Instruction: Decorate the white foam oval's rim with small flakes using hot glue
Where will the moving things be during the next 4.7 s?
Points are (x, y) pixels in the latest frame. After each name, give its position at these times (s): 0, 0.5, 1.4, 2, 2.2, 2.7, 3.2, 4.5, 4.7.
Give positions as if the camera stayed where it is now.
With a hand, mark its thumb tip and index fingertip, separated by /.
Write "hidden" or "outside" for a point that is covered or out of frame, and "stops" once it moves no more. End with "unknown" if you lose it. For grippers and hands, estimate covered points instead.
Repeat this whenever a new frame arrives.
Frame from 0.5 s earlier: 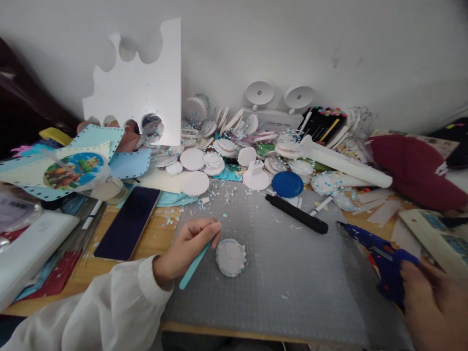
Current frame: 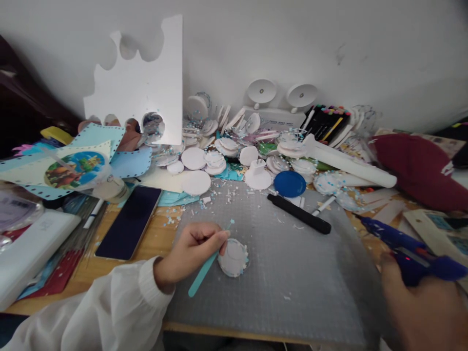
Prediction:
teal tweezers: (209, 263) (212, 268) (220, 274) (220, 273) (221, 273) (217, 271) (217, 265) (300, 220) (297, 225)
blue hot glue gun: (413, 253) (312, 215) (295, 231) (295, 232) (297, 234) (391, 239) (370, 232) stops
small blue flake: (233, 221) (235, 228) (242, 240) (242, 240) (242, 241) (230, 229) (221, 217) (260, 226) (257, 232)
left hand: (232, 233)/(218, 259) (235, 240)/(222, 265) (237, 252)/(221, 274) (238, 253)/(223, 275) (237, 254)/(224, 275) (231, 239)/(227, 264) (223, 228)/(227, 248) (241, 276)/(243, 238) (244, 276)/(244, 239)
right hand: (372, 247)/(401, 274) (294, 223)/(300, 232) (284, 237)/(289, 245) (283, 238)/(283, 236) (282, 237)/(284, 232) (365, 232)/(379, 249) (338, 253)/(336, 250) (284, 219)/(286, 222) (282, 225)/(285, 225)

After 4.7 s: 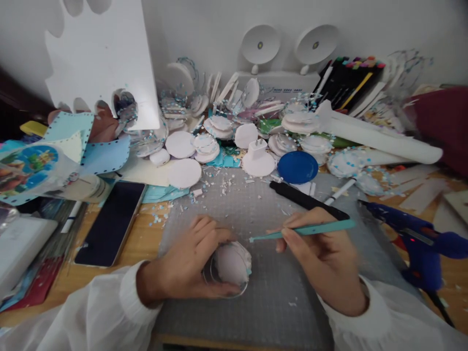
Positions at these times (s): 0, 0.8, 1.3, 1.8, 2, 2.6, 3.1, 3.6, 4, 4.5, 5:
white foam oval with decorated rim: (233, 263) (221, 266) (227, 272) (228, 274) (228, 274) (228, 275) (227, 272) stops
teal tweezers: (307, 230) (305, 236) (292, 253) (288, 253) (287, 252) (276, 246) (278, 243) (290, 231) (372, 199) (348, 202) (341, 203)
small blue flake: (252, 239) (249, 246) (240, 255) (235, 255) (234, 255) (233, 255) hidden hidden hidden hidden hidden
left hand: (238, 287)/(237, 242) (225, 244)/(230, 246) (219, 249)/(226, 251) (221, 250)/(228, 253) (220, 251)/(228, 253) (221, 253)/(229, 257) (220, 251)/(227, 254) (223, 248)/(227, 252) (226, 248)/(231, 247) (204, 254)/(240, 242) (227, 304)/(240, 243)
right hand: (285, 229)/(289, 231) (282, 236)/(286, 238) (269, 253)/(270, 252) (262, 256)/(264, 256) (262, 255)/(262, 254) (258, 250)/(259, 249) (260, 247)/(261, 248) (270, 231)/(272, 231) (345, 190)/(354, 189) (325, 195)/(329, 193) (319, 197)/(324, 196)

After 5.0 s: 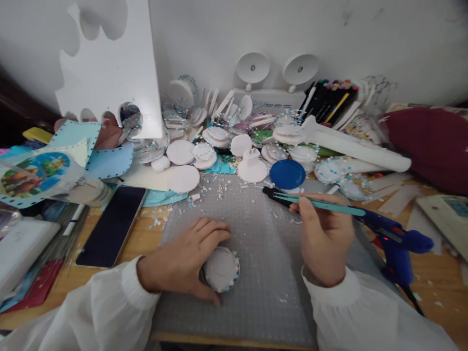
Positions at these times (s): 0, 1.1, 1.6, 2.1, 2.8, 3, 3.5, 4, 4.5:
white foam oval with decorated rim: (222, 269) (227, 268) (227, 268) (227, 268) (227, 268) (221, 273) (222, 276) (223, 285) (229, 276)
teal tweezers: (320, 205) (272, 228) (258, 244) (293, 221) (259, 264) (280, 222) (306, 201) (281, 210) (297, 205)
left hand: (223, 301)/(236, 243) (224, 308)/(238, 240) (221, 249)/(223, 251) (201, 217)/(200, 227) (211, 223)/(210, 230) (223, 249)/(213, 262) (221, 239)/(206, 259) (223, 251)/(207, 267) (217, 240)/(220, 249)
right hand: (302, 200)/(307, 199) (266, 236)/(267, 225) (245, 253)/(242, 247) (281, 226)/(281, 219) (260, 273)/(256, 264) (279, 226)/(275, 225) (293, 196)/(304, 201) (269, 207)/(271, 208) (282, 203)/(288, 205)

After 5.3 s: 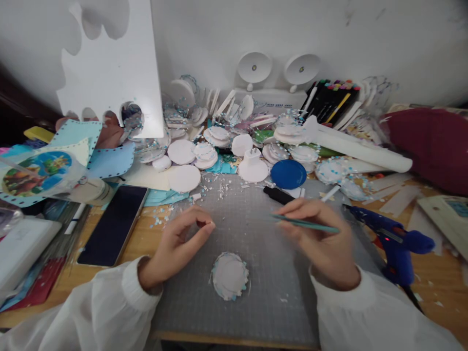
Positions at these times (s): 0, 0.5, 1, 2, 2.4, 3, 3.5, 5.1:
teal tweezers: (306, 224) (304, 211) (303, 209) (260, 243) (264, 244) (269, 249) (268, 248) (205, 244)
small blue flake: hidden hidden hidden (223, 248) (224, 247) (223, 245) (224, 247) (203, 220)
left hand: (212, 225)/(213, 232) (205, 217)/(208, 219) (204, 220)/(211, 221) (224, 251)/(225, 252) (224, 253)/(224, 252) (221, 249)/(226, 250) (221, 251)/(225, 252) (212, 244)/(205, 269)
right hand: (278, 222)/(288, 221) (292, 211)/(296, 214) (287, 207)/(293, 212) (255, 243)/(265, 244) (259, 244)/(267, 246) (256, 251)/(267, 253) (256, 248)/(266, 252) (202, 293)/(203, 298)

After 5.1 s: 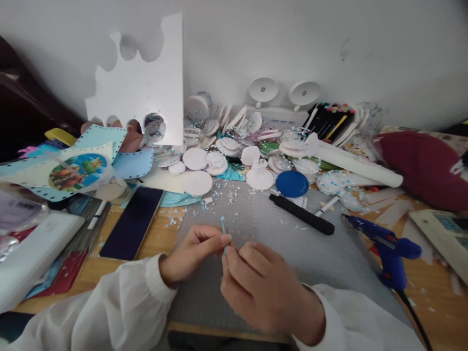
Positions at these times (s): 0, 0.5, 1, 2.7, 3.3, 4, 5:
teal tweezers: (224, 239) (205, 267) (203, 263) (210, 272) (212, 270) (216, 266) (290, 221)
blue hot glue gun: (385, 243) (385, 243) hidden (295, 235) (341, 243) (387, 252) (387, 252)
small blue flake: (222, 218) (232, 227) (233, 229) (240, 241) (236, 234) (227, 221) (261, 236)
left hand: (231, 238)/(223, 262) (230, 240)/(214, 262) (230, 240)/(214, 260) (238, 255)/(214, 273) (235, 249)/(221, 273) (229, 234)/(230, 255) (237, 253)/(235, 261)

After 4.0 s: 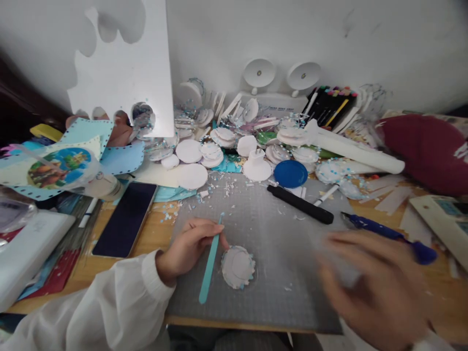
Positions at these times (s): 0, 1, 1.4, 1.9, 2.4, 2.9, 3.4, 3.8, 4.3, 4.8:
teal tweezers: (211, 261) (288, 212) (286, 227) (280, 229) (278, 229) (269, 232) (266, 230) (265, 229) (291, 205) (269, 203)
small blue flake: (222, 214) (258, 229) (255, 245) (250, 245) (248, 245) (246, 252) (247, 251) (246, 250) hidden hidden
left hand: (224, 228)/(226, 250) (233, 247)/(231, 255) (230, 246)/(229, 255) (232, 247)/(228, 258) (231, 247)/(229, 257) (233, 248)/(227, 259) (235, 249)/(228, 260) (234, 247)/(228, 258) (235, 248)/(227, 261) (237, 255)/(238, 260)

